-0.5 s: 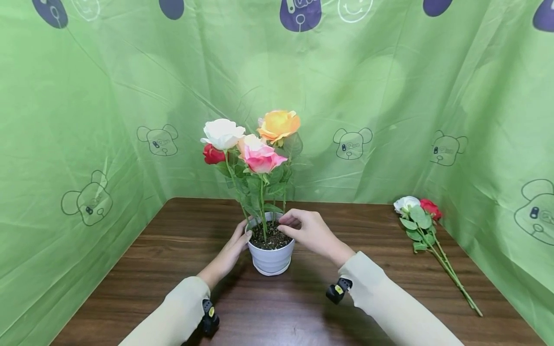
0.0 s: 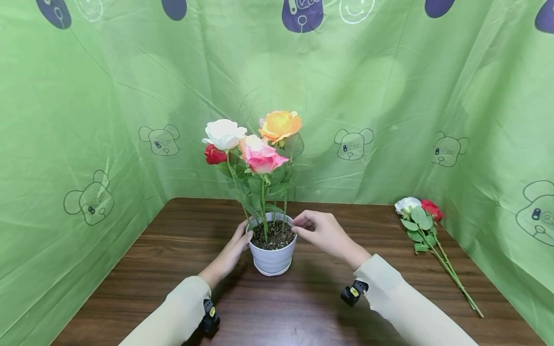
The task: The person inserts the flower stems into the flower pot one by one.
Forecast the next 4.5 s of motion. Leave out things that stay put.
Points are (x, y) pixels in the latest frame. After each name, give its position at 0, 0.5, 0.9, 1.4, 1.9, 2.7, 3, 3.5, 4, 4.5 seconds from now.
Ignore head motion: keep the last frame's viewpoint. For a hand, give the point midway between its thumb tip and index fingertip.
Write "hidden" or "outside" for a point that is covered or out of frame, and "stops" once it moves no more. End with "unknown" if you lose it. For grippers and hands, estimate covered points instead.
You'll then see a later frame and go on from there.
right hand: (292, 228) (311, 230) (333, 233) (360, 238) (398, 248) (436, 249) (440, 254) (440, 257) (440, 255) (437, 249)

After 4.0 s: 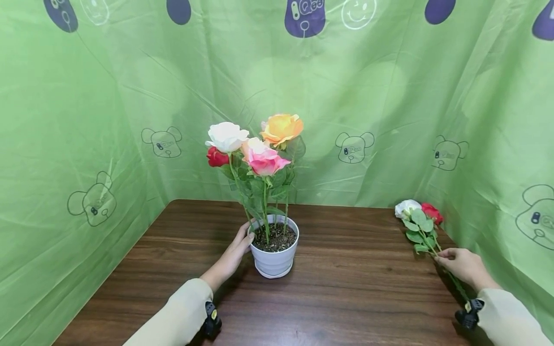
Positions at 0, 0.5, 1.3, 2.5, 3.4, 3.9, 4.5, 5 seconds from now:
white rose: (422, 235) (423, 228) (418, 207) (380, 180) (362, 171) (346, 161) (329, 154) (300, 160)
right hand: (440, 257) (437, 252) (422, 235) (380, 214) (353, 205) (335, 198) (311, 189) (291, 194)

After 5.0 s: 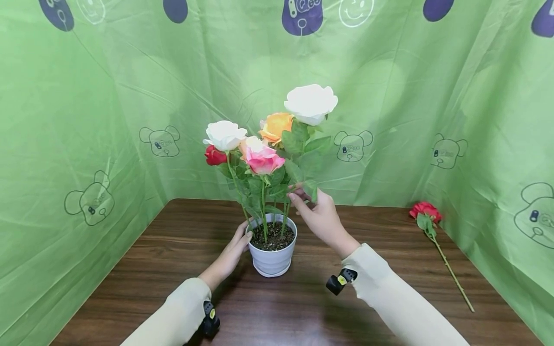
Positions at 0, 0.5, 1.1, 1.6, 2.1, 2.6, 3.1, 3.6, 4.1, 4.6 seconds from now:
white rose: (297, 159) (288, 166) (282, 173) (278, 176) (279, 176) (278, 178) (273, 183) stops
right hand: (289, 193) (280, 200) (275, 208) (275, 211) (275, 213) (274, 217) (272, 222) (274, 221) stops

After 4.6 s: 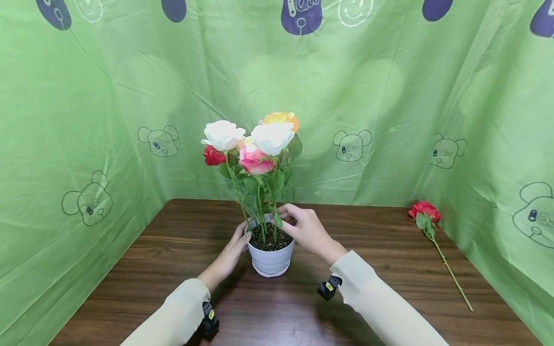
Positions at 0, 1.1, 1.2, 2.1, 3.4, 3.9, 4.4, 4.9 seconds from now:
red rose: (434, 240) (434, 240) (434, 240) (434, 240) (433, 242) (419, 227) (407, 209) (384, 192)
right hand: (274, 220) (329, 227) (339, 229) (415, 244) (439, 255) (426, 244) (408, 230) (383, 217)

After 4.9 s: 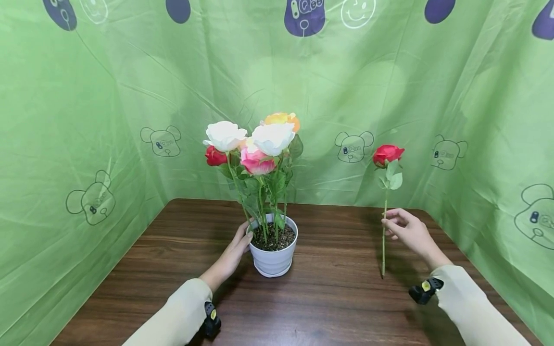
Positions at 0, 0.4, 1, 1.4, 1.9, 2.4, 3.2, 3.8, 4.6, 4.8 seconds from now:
red rose: (386, 193) (367, 180) (349, 160) (339, 154) (319, 159) (303, 169) (299, 175) (293, 178) stops
right hand: (385, 219) (363, 209) (338, 196) (322, 191) (305, 195) (295, 204) (287, 208) (283, 214) stops

